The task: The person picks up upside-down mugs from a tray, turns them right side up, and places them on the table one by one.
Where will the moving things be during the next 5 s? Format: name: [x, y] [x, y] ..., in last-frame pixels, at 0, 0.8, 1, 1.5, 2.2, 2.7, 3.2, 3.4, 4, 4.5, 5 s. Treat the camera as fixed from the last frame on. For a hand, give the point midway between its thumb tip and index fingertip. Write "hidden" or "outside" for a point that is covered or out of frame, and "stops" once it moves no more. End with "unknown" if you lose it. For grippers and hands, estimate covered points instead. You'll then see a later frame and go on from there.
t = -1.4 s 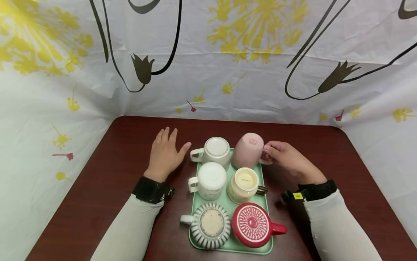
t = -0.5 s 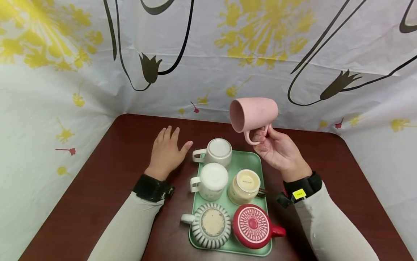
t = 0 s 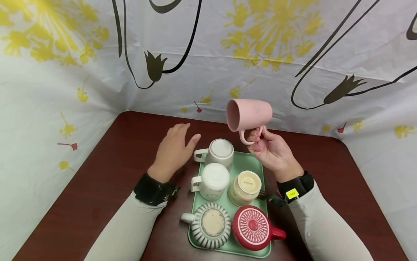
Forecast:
pink mug: [250, 115] [242, 105] [241, 105] [238, 105] [230, 106] [202, 107] [187, 120] stops
left hand: [196, 130] [234, 127] [234, 128] [234, 126] [228, 126] [201, 123] [187, 131] [184, 131] [182, 130] [181, 128] [206, 137]
right hand: [264, 127] [256, 121] [254, 123] [247, 126] [246, 139] [270, 152] [284, 164] [284, 164] [286, 165] stops

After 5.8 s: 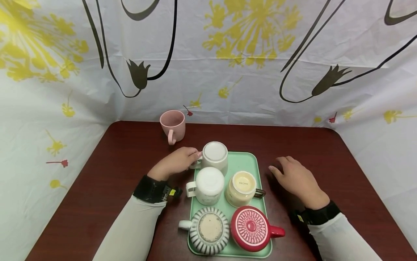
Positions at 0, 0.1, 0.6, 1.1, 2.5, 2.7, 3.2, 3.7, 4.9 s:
white ribbed mug: [214, 157] [215, 157] [216, 156] [216, 146] [230, 116] [233, 114] [236, 109] [240, 109] [212, 115]
left hand: [200, 159] [200, 159] [201, 159] [199, 147] [217, 131] [218, 131] [228, 128] [236, 136] [187, 161]
right hand: [277, 166] [277, 166] [277, 166] [277, 166] [242, 150] [239, 144] [245, 139] [250, 136] [216, 122]

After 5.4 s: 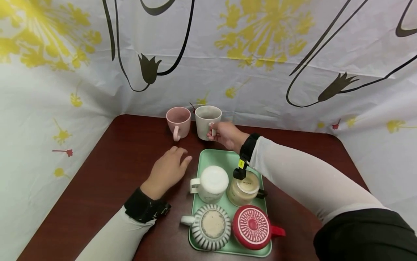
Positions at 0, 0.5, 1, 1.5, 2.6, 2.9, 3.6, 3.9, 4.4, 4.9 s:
cream patterned mug with dark handle: [244, 188] [244, 188] [244, 188] [244, 188] [244, 188] [244, 188] [244, 189] [244, 189] [245, 188] [250, 175]
right hand: [211, 126] [208, 129] [204, 133] [205, 133] [265, 168] [265, 186] [261, 196] [260, 198] [261, 195] [268, 182]

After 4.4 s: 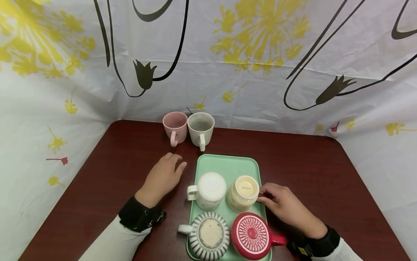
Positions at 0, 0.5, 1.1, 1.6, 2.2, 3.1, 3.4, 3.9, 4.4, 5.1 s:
cream patterned mug with dark handle: [243, 194] [248, 179] [253, 158] [255, 154] [249, 145] [236, 130] [237, 130] [233, 135] [230, 130] [227, 129]
left hand: [185, 163] [185, 163] [185, 165] [185, 167] [208, 162] [233, 151] [236, 151] [235, 156] [233, 148] [231, 139]
right hand: [259, 201] [266, 187] [268, 170] [268, 167] [262, 159] [239, 153] [237, 154] [235, 160] [252, 167] [277, 178]

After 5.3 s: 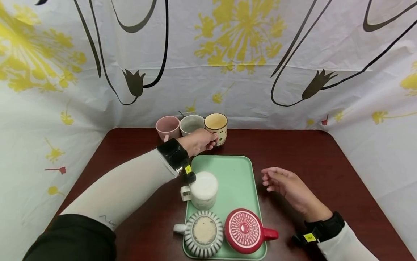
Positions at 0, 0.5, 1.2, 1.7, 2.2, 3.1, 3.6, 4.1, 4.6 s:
left hand: [221, 138] [222, 141] [221, 142] [214, 139] [197, 149] [192, 168] [194, 186] [191, 193] [193, 194]
right hand: [267, 174] [268, 175] [266, 180] [266, 180] [265, 181] [265, 181] stops

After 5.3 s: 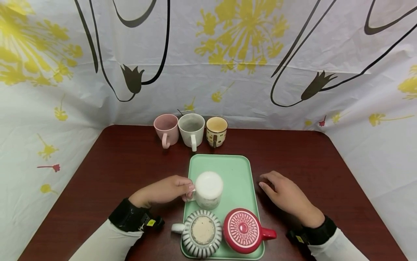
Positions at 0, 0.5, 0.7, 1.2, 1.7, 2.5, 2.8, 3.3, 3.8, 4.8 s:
white printed mug with steel rim: [208, 190] [211, 183] [214, 179] [221, 155] [221, 145] [221, 140] [219, 134] [216, 132] [219, 134] [245, 131]
left hand: [193, 194] [195, 184] [196, 175] [201, 155] [203, 153] [205, 153] [210, 154] [212, 154] [219, 159] [194, 176]
right hand: [263, 183] [263, 183] [263, 183] [262, 183] [257, 181] [234, 170] [238, 156] [234, 149] [235, 148] [252, 137]

